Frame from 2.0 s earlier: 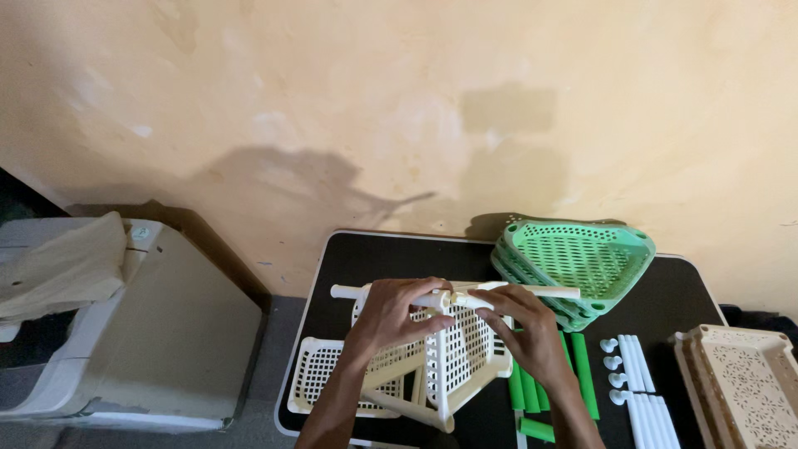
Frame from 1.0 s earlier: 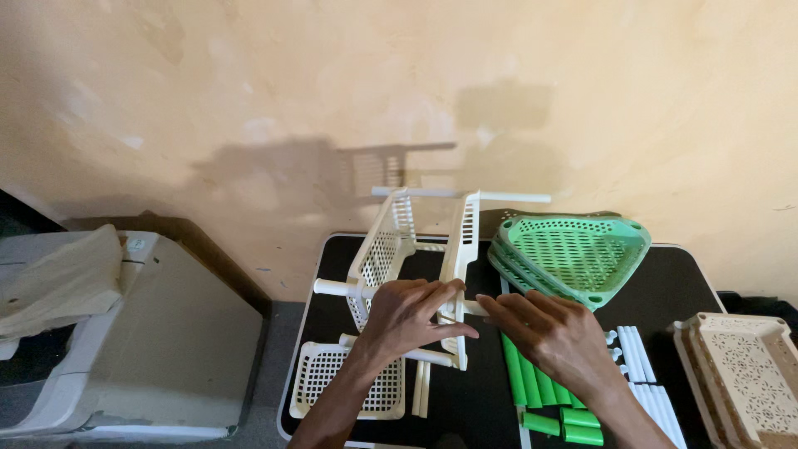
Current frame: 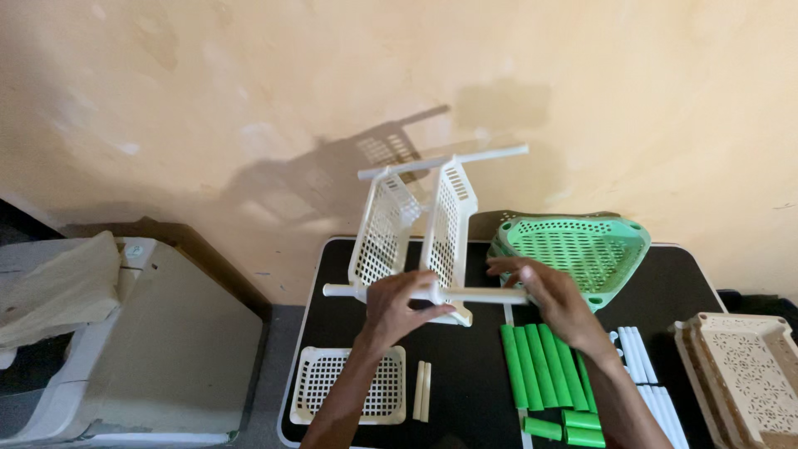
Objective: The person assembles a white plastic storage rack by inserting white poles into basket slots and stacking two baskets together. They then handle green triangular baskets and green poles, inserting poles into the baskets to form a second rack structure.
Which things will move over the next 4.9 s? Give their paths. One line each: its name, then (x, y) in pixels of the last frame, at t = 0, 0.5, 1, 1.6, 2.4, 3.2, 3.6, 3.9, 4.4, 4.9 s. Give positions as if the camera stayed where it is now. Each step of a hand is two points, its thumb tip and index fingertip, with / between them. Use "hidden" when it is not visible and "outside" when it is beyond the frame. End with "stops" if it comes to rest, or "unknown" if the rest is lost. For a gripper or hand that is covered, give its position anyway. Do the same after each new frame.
white two-tier plastic rack: (418, 237) (458, 314) (472, 269) (452, 274) (449, 287) stops
white plastic pole: (486, 296) (392, 287) (404, 209) (393, 220) (392, 233) stops
white plastic pole: (426, 392) (426, 392) (426, 392) (426, 392) (426, 392) (426, 392) (427, 380) (437, 381) (450, 295) (458, 290)
left hand: (454, 309)/(436, 276) (391, 309)/(393, 283) (393, 272)/(399, 260) (395, 268)/(394, 260) (388, 273)/(381, 264) (422, 389)/(417, 393) (417, 394)/(414, 397) (418, 392)/(417, 395) (443, 301)/(440, 291) (464, 295)/(457, 282)
right hand: (521, 270)/(494, 270) (529, 273)/(523, 266) (542, 266)/(535, 261) (511, 270)/(510, 266) (511, 275)/(517, 268) (423, 376)/(432, 376) (423, 381)/(435, 380) (430, 381)/(442, 382) (445, 310)/(449, 299) (455, 308)/(455, 290)

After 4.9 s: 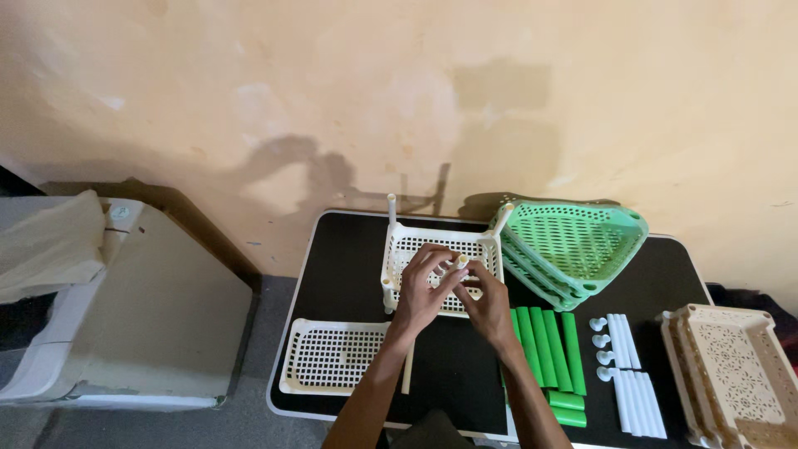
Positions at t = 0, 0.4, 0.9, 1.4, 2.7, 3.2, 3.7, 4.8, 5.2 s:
white two-tier plastic rack: (443, 266) (443, 266) (443, 266) (443, 266) (449, 268) (462, 234) (490, 232) (416, 300) (398, 301)
white plastic pole: (391, 208) (391, 208) (391, 208) (391, 208) (395, 210) (422, 136) (452, 118) (468, 206) (481, 226)
white plastic pole: (458, 267) (466, 271) (450, 278) (452, 278) (411, 281) (452, 241) (491, 258) (489, 286) (478, 301)
left hand: (464, 271)/(458, 258) (445, 278)/(441, 267) (446, 263)/(439, 237) (448, 284)/(441, 264) (393, 283)/(392, 281) (403, 254)/(402, 239) (435, 259)/(423, 230) (434, 304)/(429, 259) (437, 321)/(436, 280)
right hand: (453, 284)/(455, 266) (482, 278)/(485, 266) (451, 310)/(438, 299) (445, 306)/(457, 293) (389, 283)/(393, 279) (418, 250)/(422, 239) (446, 260)/(451, 247) (456, 293)/(450, 276) (476, 312)/(460, 284)

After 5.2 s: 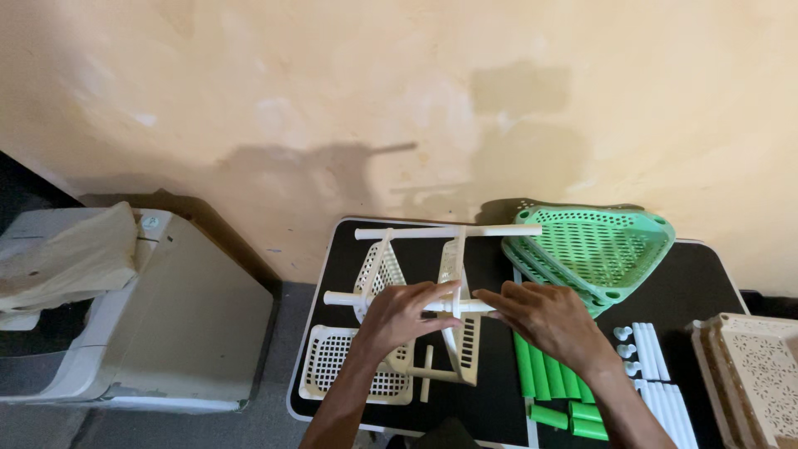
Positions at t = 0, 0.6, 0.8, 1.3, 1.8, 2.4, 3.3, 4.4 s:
white two-tier plastic rack: (418, 306) (416, 336) (413, 328) (412, 304) (450, 297) (471, 280) (442, 233) (464, 275)
white plastic pole: (501, 231) (503, 258) (502, 252) (503, 252) (453, 184) (432, 182) (480, 134) (497, 207)
white plastic pole: (499, 306) (502, 310) (501, 313) (500, 321) (431, 242) (393, 266) (388, 156) (436, 204)
left hand: (457, 326)/(456, 284) (459, 322)/(464, 291) (462, 323)/(465, 293) (471, 325)/(469, 300) (412, 269)/(402, 245) (395, 279)/(380, 253) (411, 248)/(403, 231) (433, 269)/(441, 263)
right hand: (497, 316)/(480, 289) (491, 319)/(485, 299) (484, 318)/(481, 306) (484, 318)/(484, 337) (569, 251)/(547, 273) (544, 274)/(554, 251) (528, 290)/(514, 270) (497, 292)/(494, 280)

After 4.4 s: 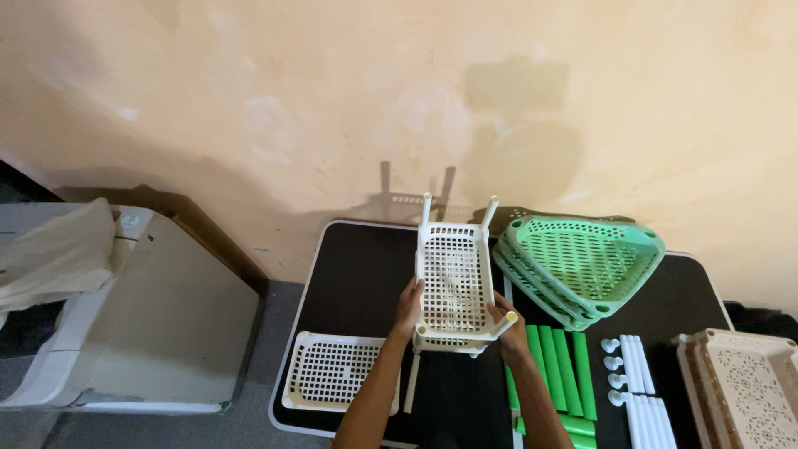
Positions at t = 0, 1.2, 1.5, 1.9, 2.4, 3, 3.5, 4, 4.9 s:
white plastic pole: (411, 383) (411, 383) (411, 383) (414, 375) (417, 344) (473, 283) (490, 288) (473, 287) (457, 316)
left hand: (423, 276)/(431, 269) (384, 318)/(392, 321) (398, 364)/(401, 370) (412, 387)/(413, 393) (419, 347)/(416, 337) (474, 293)/(476, 272) (454, 286)/(452, 263) (470, 287)/(474, 267) (435, 272)/(444, 273)
right hand: (486, 302)/(485, 289) (482, 336)/(476, 340) (418, 364)/(424, 369) (407, 375)/(424, 377) (415, 353)/(421, 350) (466, 301)/(474, 276) (496, 302)/(506, 287) (462, 310)/(478, 304) (446, 323)/(445, 310)

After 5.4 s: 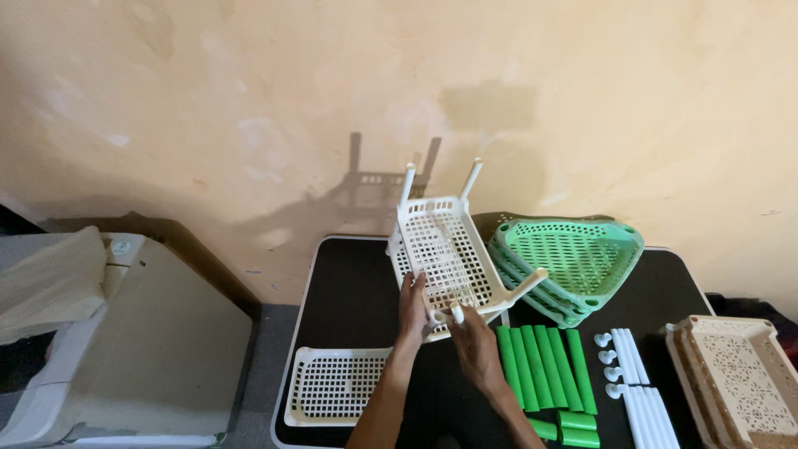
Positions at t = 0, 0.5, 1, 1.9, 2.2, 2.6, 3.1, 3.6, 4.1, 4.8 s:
white two-tier plastic rack: (443, 264) (413, 248) (382, 261) (403, 275) (437, 268) (407, 258) (388, 259) (398, 256) (407, 242) (453, 279)
white plastic pole: (470, 180) (468, 145) (452, 180) (482, 214) (508, 179) (484, 184) (457, 162) (466, 160) (485, 172) (563, 228)
white plastic pole: (407, 185) (414, 139) (421, 145) (451, 172) (446, 150) (454, 146) (443, 133) (460, 147) (451, 143) (475, 169)
white plastic pole: (458, 313) (474, 319) (493, 308) (484, 320) (488, 318) (492, 318) (493, 322) (501, 328) (471, 310) (366, 321)
left hand: (420, 275)/(426, 269) (429, 276)/(418, 257) (414, 272)/(393, 260) (428, 285)/(435, 272) (464, 349)/(450, 302) (471, 343)/(462, 303) (471, 342)/(458, 313) (476, 340)/(465, 312) (444, 322)/(431, 302) (381, 327)/(379, 314)
right hand: (448, 323)/(448, 306) (458, 322)/(456, 304) (466, 328)/(458, 300) (470, 329)/(469, 311) (481, 329)/(476, 307) (495, 327)/(484, 305) (484, 326)/(485, 307) (481, 324)/(490, 328) (478, 320)/(477, 291) (522, 251)/(521, 232)

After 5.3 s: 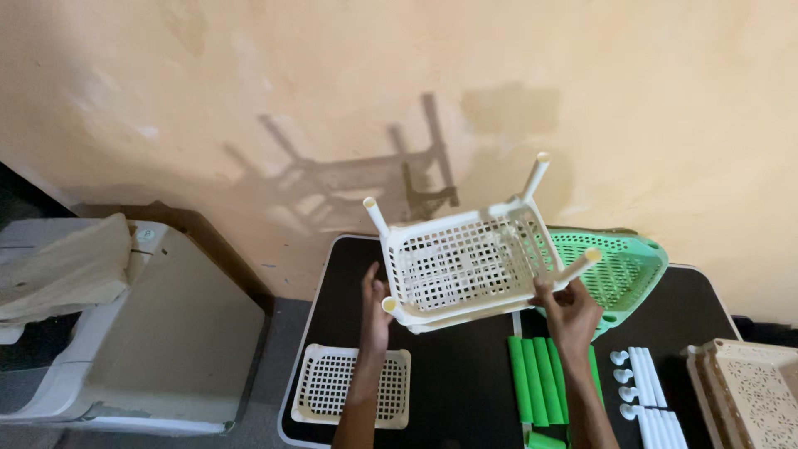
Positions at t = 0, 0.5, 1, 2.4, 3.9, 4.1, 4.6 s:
white two-tier plastic rack: (465, 264) (453, 281) (397, 279) (382, 283) stops
white plastic pole: (574, 269) (544, 325) (470, 304) (462, 309) (462, 309) (462, 309) hidden
white plastic pole: (534, 178) (532, 230) (465, 230) (448, 244) stops
white plastic pole: (375, 217) (380, 221) (338, 222) (340, 235) stops
white rectangular plastic basket: (352, 387) (352, 387) (352, 387) (352, 387) (354, 378) (349, 377) (363, 335)
left hand: (377, 282)/(376, 264) (382, 298)/(381, 273) (341, 285)/(345, 271) (333, 319)/(337, 313) (310, 386)/(304, 376) (300, 392)/(293, 383) (292, 345)/(294, 340)
right hand: (539, 280)/(549, 274) (537, 303)/(528, 290) (461, 285)/(455, 270) (485, 326)/(479, 323) (403, 375)/(415, 374) (409, 370)/(415, 363) (446, 326)/(455, 318)

